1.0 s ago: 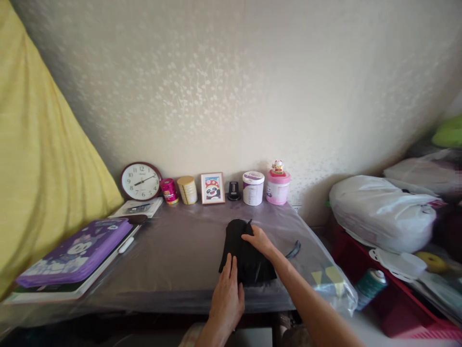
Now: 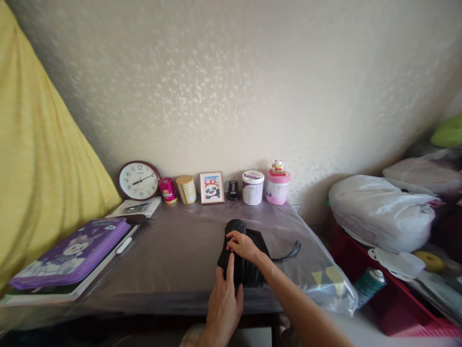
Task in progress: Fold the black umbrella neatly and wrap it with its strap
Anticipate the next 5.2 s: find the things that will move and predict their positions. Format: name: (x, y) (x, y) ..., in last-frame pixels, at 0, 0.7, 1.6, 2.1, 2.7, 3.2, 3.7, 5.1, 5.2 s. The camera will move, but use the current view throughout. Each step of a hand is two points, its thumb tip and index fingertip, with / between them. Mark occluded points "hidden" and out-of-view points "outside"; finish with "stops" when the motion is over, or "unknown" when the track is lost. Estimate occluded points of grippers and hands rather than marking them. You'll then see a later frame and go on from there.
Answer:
black folding umbrella: (240, 257) (238, 254) (238, 253) (239, 253) (239, 254) (236, 254) (234, 257) (232, 253) (232, 253)
right hand: (230, 244)/(225, 239) (234, 231)/(230, 227) (265, 235)/(261, 236) (258, 238)/(258, 239) (248, 236)/(253, 238) (234, 233)/(237, 232) (231, 243)/(228, 235) (235, 229)/(230, 224) (235, 232)/(227, 230)

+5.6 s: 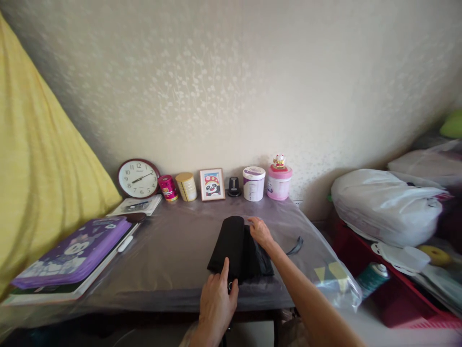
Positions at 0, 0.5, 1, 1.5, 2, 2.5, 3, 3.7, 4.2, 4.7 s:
right hand: (253, 225)/(247, 220) (264, 235)/(260, 234) (256, 234)/(256, 241) (252, 229)/(255, 235) (236, 226)/(236, 225) (226, 228)/(230, 221) (236, 226)/(234, 218) (220, 241)/(216, 238) (226, 238)/(221, 236) (260, 227)/(255, 226)

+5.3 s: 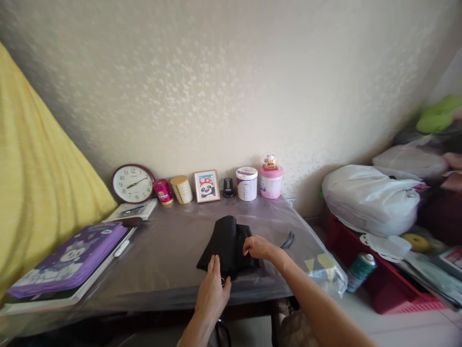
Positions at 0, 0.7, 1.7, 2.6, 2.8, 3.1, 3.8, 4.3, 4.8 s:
right hand: (251, 250)/(242, 255) (255, 235)/(254, 237) (240, 272)/(235, 271) (245, 237)/(245, 238) (242, 235)/(241, 234) (234, 230)/(234, 225) (221, 233)/(223, 224) (221, 241)/(215, 237) (226, 230)/(222, 228)

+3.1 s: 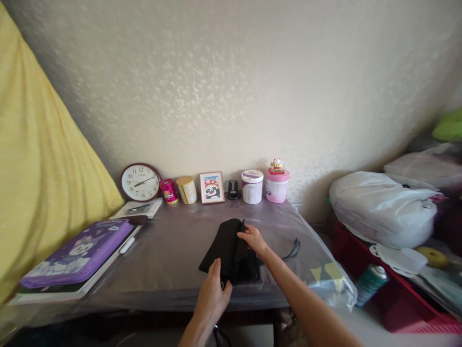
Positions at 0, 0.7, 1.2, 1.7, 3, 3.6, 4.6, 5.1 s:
left hand: (224, 280)/(219, 258) (225, 281)/(220, 261) (228, 280)/(224, 259) (228, 284)/(223, 256) (224, 283)/(218, 257) (224, 283)/(218, 257) (225, 289)/(223, 257) (229, 290)/(228, 257)
right hand: (238, 234)/(238, 229) (224, 236)/(227, 227) (225, 244)/(219, 240) (231, 233)/(226, 231) (255, 258)/(245, 261) (255, 243)/(251, 243) (227, 240)/(234, 239) (229, 242)/(238, 238)

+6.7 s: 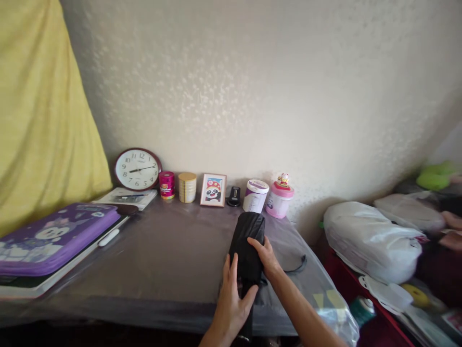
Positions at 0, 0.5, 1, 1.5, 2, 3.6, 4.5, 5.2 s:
left hand: (251, 284)/(236, 254) (259, 286)/(269, 298) (265, 292)/(262, 296) (263, 290)/(265, 293) (263, 292)/(255, 288) (262, 293)/(248, 276) (259, 296)/(244, 272) (253, 296)/(237, 265)
right hand: (251, 239)/(254, 234) (254, 234)/(252, 231) (251, 235)/(257, 226) (256, 230)/(256, 226) (251, 234)/(255, 228) (250, 234)/(254, 235) stops

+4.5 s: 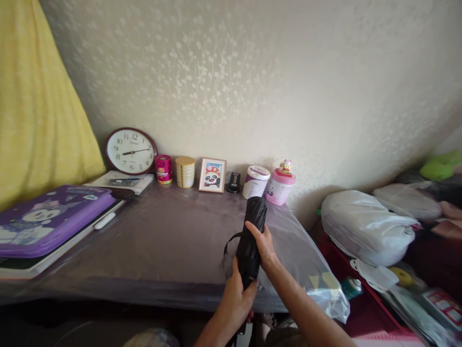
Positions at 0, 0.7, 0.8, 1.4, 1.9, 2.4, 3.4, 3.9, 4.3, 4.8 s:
black folding umbrella: (250, 244) (251, 244) (252, 242) (250, 243) (249, 242) (239, 252) (233, 249) (239, 247) (242, 254) (245, 264)
left hand: (258, 278)/(243, 256) (252, 278)/(236, 249) (257, 277)/(247, 254) (253, 279)/(241, 253) (256, 277)/(241, 254) (251, 263)/(242, 246) (241, 259)/(234, 241) (245, 268)/(234, 244) (251, 268)/(242, 248) (258, 275)/(247, 263)
right hand: (248, 223)/(252, 222) (249, 222)/(254, 222) (253, 219)/(252, 221) (248, 223)/(250, 224) (247, 223)/(249, 222) (234, 233)/(241, 224) (244, 233)/(246, 242) (229, 242)/(227, 248) (230, 245)/(228, 251) (258, 232)/(248, 235)

